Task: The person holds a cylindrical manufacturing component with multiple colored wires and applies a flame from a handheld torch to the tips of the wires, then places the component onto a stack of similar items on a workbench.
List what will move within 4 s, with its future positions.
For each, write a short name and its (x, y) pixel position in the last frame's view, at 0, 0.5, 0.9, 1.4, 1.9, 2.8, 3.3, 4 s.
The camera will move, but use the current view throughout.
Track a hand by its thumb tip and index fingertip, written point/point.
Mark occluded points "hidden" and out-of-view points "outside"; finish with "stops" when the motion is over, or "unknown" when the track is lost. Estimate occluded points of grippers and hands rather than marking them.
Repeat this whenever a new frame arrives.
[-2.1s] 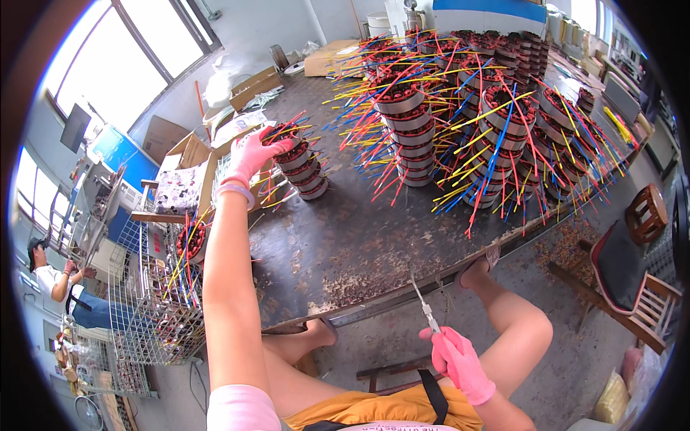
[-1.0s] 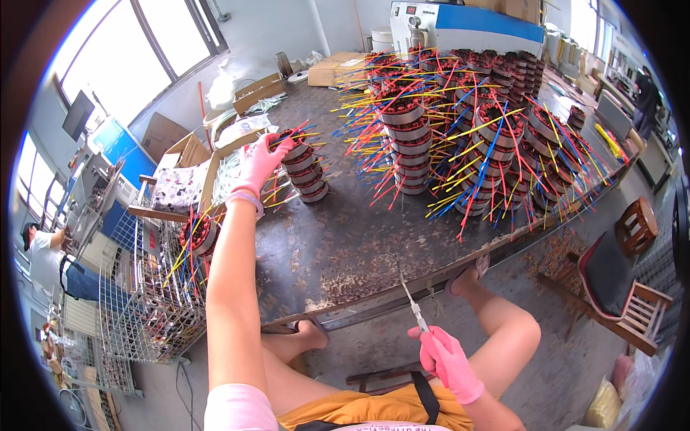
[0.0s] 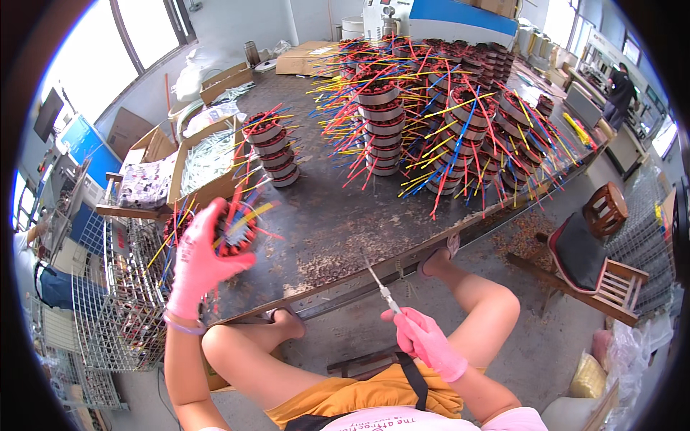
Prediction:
handheld gas torch with thin metal nozzle: (386, 293) (369, 307) (359, 317) (360, 320) (358, 317) (367, 312) (361, 315) (358, 317)
round motor stator with colored wires: (233, 228) (287, 265) stops
left hand: (249, 259)/(219, 202) (290, 289)/(280, 238) (292, 289)/(280, 239) (291, 285)/(277, 239) (295, 287)/(275, 242) (314, 270)/(288, 234) (295, 287)/(279, 240) (293, 287)/(279, 239)
right hand: (398, 316)/(384, 318) (382, 328)/(372, 331) (372, 336)/(364, 342) (373, 340)/(366, 346) (373, 337)/(364, 344) (379, 333)/(370, 337) (374, 336)/(365, 341) (371, 337)/(362, 342)

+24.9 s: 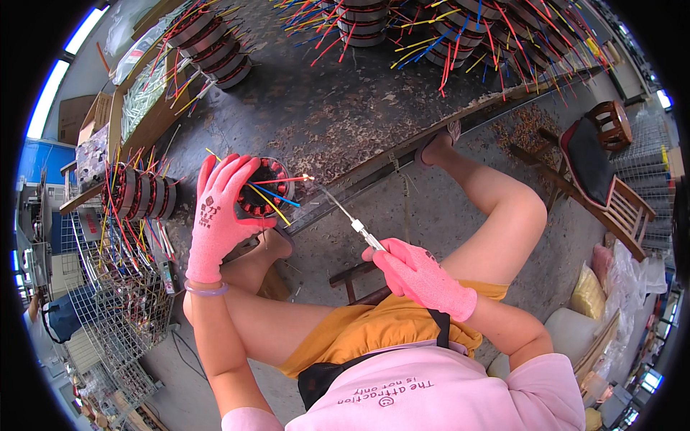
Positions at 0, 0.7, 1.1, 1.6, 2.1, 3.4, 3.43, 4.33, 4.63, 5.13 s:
handheld gas torch with thin metal nozzle: (358, 225) (358, 224) (357, 224) (359, 224) (358, 224) (387, 210) (392, 209) (407, 182) stops
round motor stator with colored wires: (263, 189) (264, 190) (264, 190) (264, 189) (263, 189) (237, 182) (234, 174) (180, 22) (176, 26) (162, 17)
right hand: (379, 257)/(372, 264) (378, 256)/(374, 264) (377, 256)/(373, 263) (380, 253)/(369, 257) (379, 253)/(368, 257) (406, 244)/(389, 247) (409, 241)/(392, 244) (426, 215)/(407, 221) (422, 219)/(403, 224) (426, 221)/(406, 219)

